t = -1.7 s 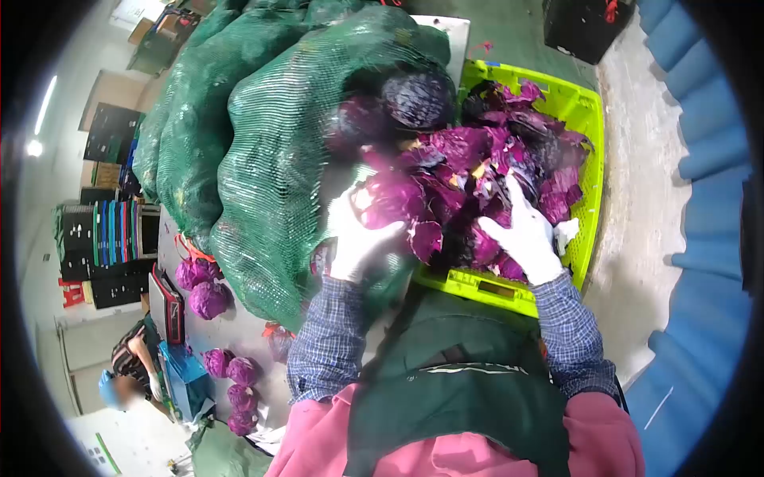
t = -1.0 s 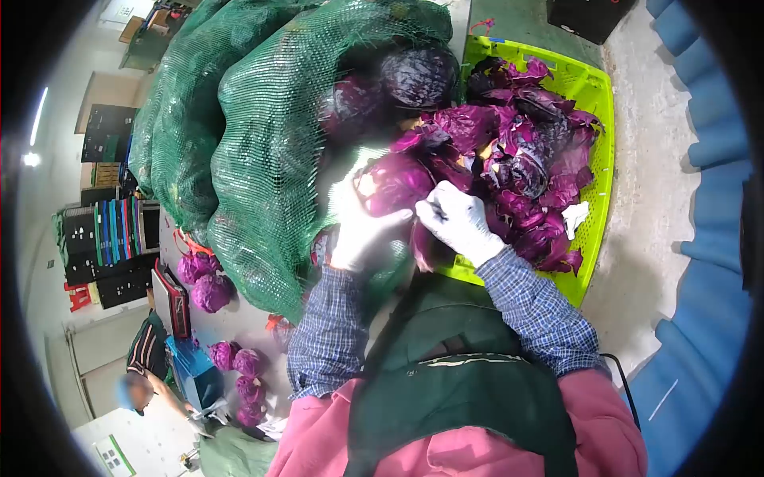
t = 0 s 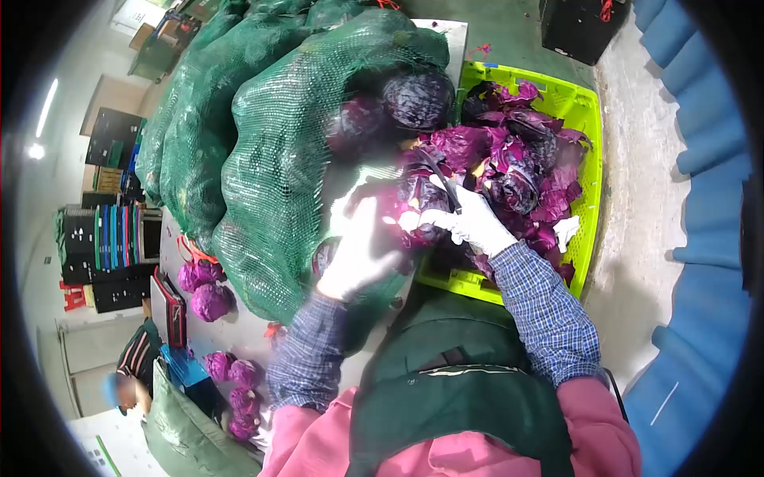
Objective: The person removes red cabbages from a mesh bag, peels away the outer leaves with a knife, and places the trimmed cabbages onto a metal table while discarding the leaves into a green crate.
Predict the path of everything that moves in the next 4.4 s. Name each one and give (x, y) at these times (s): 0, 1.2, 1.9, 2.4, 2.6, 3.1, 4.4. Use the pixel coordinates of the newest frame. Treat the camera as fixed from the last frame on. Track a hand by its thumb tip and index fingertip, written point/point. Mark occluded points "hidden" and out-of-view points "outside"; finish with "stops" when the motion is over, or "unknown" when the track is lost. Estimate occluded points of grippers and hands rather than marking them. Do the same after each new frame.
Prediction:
large red cabbage: (406, 212) (380, 215) (396, 205) (397, 204) (390, 199) (409, 201) (402, 201)
curved knife: (444, 185) (499, 210) (465, 193) (434, 179) (469, 177) hidden hidden
left hand: (404, 259)/(377, 191) (405, 242)/(356, 201) (415, 231)/(366, 188) (414, 235)/(367, 186) (408, 222)/(372, 180) (404, 244)/(386, 167) (425, 232)/(373, 183)
right hand: (425, 218)/(435, 183) (496, 175)/(495, 186) (478, 198)/(481, 193) (425, 208)/(426, 192) (458, 202)/(453, 196) (474, 205)/(470, 183) (478, 151)/(473, 163)

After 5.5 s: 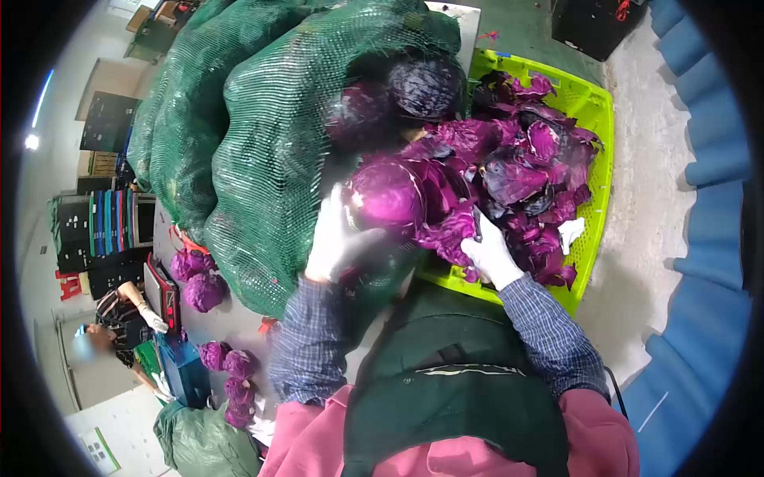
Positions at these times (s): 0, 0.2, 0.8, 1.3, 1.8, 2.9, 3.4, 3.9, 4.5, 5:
large red cabbage: (386, 197) (387, 198) (405, 197) (395, 198) (396, 206) (383, 202) (420, 207) (399, 193) (411, 179) (410, 193)
curved knife: (476, 223) (467, 221) (429, 214) (424, 191) (418, 170) (462, 184) (454, 182) (445, 179) (434, 192) (425, 202)
left hand: (390, 234)/(350, 178) (399, 217)/(364, 183) (418, 235)/(393, 176) (422, 222)/(377, 178) (416, 241)/(366, 182) (399, 220)/(346, 187) (405, 239)/(387, 163) (419, 221)/(360, 180) (437, 200)/(389, 174) (439, 225)/(379, 166)
right hand: (463, 242)/(467, 204) (468, 255)/(465, 209) (445, 229)/(456, 187) (430, 167)/(438, 140) (403, 194)/(425, 146) (445, 143)/(448, 150) (436, 198)/(443, 158) (457, 200)/(472, 166) (432, 183)/(443, 140) (436, 213)/(449, 177)

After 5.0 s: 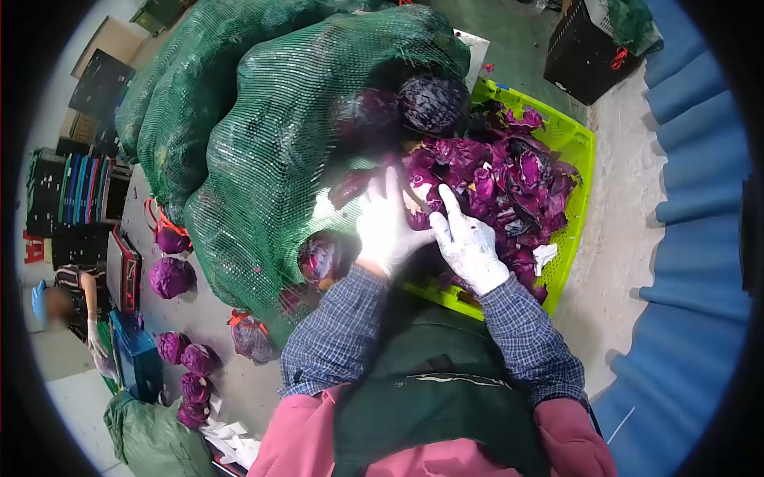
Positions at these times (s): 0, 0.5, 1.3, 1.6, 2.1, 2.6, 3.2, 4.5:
large red cabbage: (409, 197) (424, 207) (411, 218) (414, 218) (414, 219) (414, 219) (406, 223) (411, 236)
curved knife: (423, 207) (451, 143) (430, 229) (442, 204) (425, 204) (408, 205) (514, 175) hidden
left hand: (432, 231)/(385, 167) (441, 235)/(390, 179) (420, 251)/(398, 192) (421, 252)/(401, 197) (420, 259)/(396, 196) (432, 259)/(407, 200) (412, 266)/(377, 195) (411, 240)/(387, 181)
right hand: (433, 218)/(447, 187) (457, 152)/(460, 167) (449, 240)/(453, 200) (461, 214)/(465, 185) (485, 165)/(476, 175) (430, 215)/(438, 197) (504, 181)/(501, 184) (471, 211)/(471, 203)

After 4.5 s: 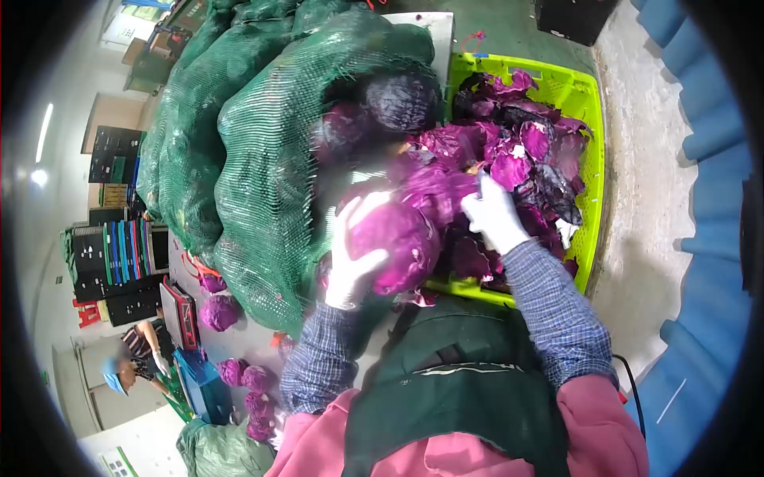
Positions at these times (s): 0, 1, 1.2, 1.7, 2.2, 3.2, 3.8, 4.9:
large red cabbage: (392, 247) (348, 244) (369, 260) (382, 293) (380, 268) (370, 256) (382, 264) (390, 257)
curved knife: hidden (485, 200) (446, 217) (481, 238) (447, 271) hidden hidden (438, 297)
left hand: (386, 254)/(362, 199) (322, 265)/(306, 206) (361, 295)/(332, 207) (355, 312)/(361, 231) (339, 271)/(354, 228) (336, 244)/(366, 225) (348, 267)/(363, 234) (353, 253)/(376, 231)
right hand: (467, 201)/(468, 191) (466, 225)/(477, 201) (419, 256)/(423, 210) (471, 273)/(460, 255) (408, 283)/(404, 230) (514, 218)/(530, 201) (424, 286)/(423, 223) (467, 297)/(463, 266)

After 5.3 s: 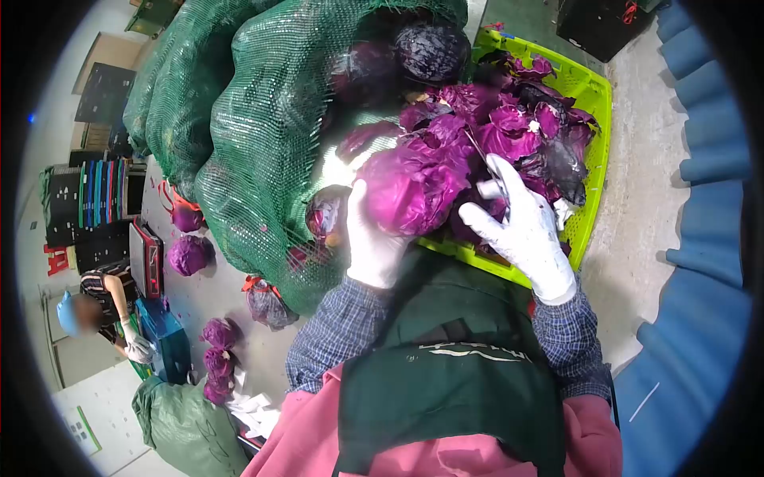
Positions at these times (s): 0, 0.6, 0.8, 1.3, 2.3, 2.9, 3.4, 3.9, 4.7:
large red cabbage: (406, 191) (397, 190) (399, 195) (379, 200) (376, 231) (401, 253) (392, 285) (380, 286) (397, 241)
curved knife: (487, 167) (505, 132) hidden hidden (471, 258) (466, 246) (476, 250) (501, 222) (556, 133)
left hand: (362, 181)/(390, 164) (371, 183)/(416, 170) (451, 227)/(402, 168) (365, 191)/(405, 173) (383, 208)/(422, 198) (399, 224)/(423, 201) (328, 259)/(442, 207) (379, 227)/(430, 188) (348, 241)/(376, 198)
right hand: (465, 212)/(495, 160) (486, 192)/(513, 124) (455, 220)/(473, 150) (483, 191)/(512, 138) (484, 241)/(483, 182) (451, 278)/(460, 170) (466, 300)/(453, 232) (475, 261)/(461, 232) (510, 134)/(499, 107)

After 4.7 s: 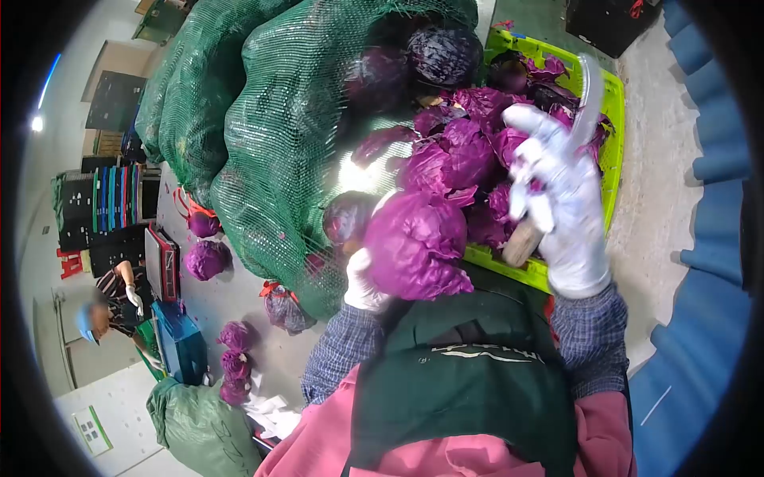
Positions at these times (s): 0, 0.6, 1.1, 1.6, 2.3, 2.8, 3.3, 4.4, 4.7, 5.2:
large red cabbage: (414, 246) (403, 241) (242, 330) (173, 291) (173, 291) (173, 291) hidden hidden hidden hidden
curved knife: (573, 143) (556, 143) (664, 249) (487, 216) (461, 225) (443, 230) (448, 237) (552, 118) (453, 166) hidden
dark untrimmed red cabbage: (351, 219) (351, 219) (351, 219) (351, 219) (351, 219) (351, 219) (351, 219) (409, 173) (411, 179) (406, 172)
trimmed bright purple cabbage: (207, 260) (207, 260) (207, 260) (207, 260) (207, 260) (202, 261) (188, 292) stops
left hand: (366, 250)/(393, 205) (343, 263)/(359, 201) (210, 337)/(222, 318) (277, 321)/(260, 311) (209, 352)/(208, 362) (213, 257)/(196, 244) (265, 310)/(248, 290) (414, 215)/(388, 156) (427, 212)/(400, 146) (435, 201)/(395, 144)
right hand: (527, 145)/(516, 116) (523, 145)/(527, 155) (671, 205)/(662, 197) (492, 253)/(483, 222) (455, 261)/(471, 244) (433, 254)/(442, 242) (451, 256)/(440, 232) (551, 127)/(551, 115) (476, 183)/(473, 177) (448, 185)/(451, 182)

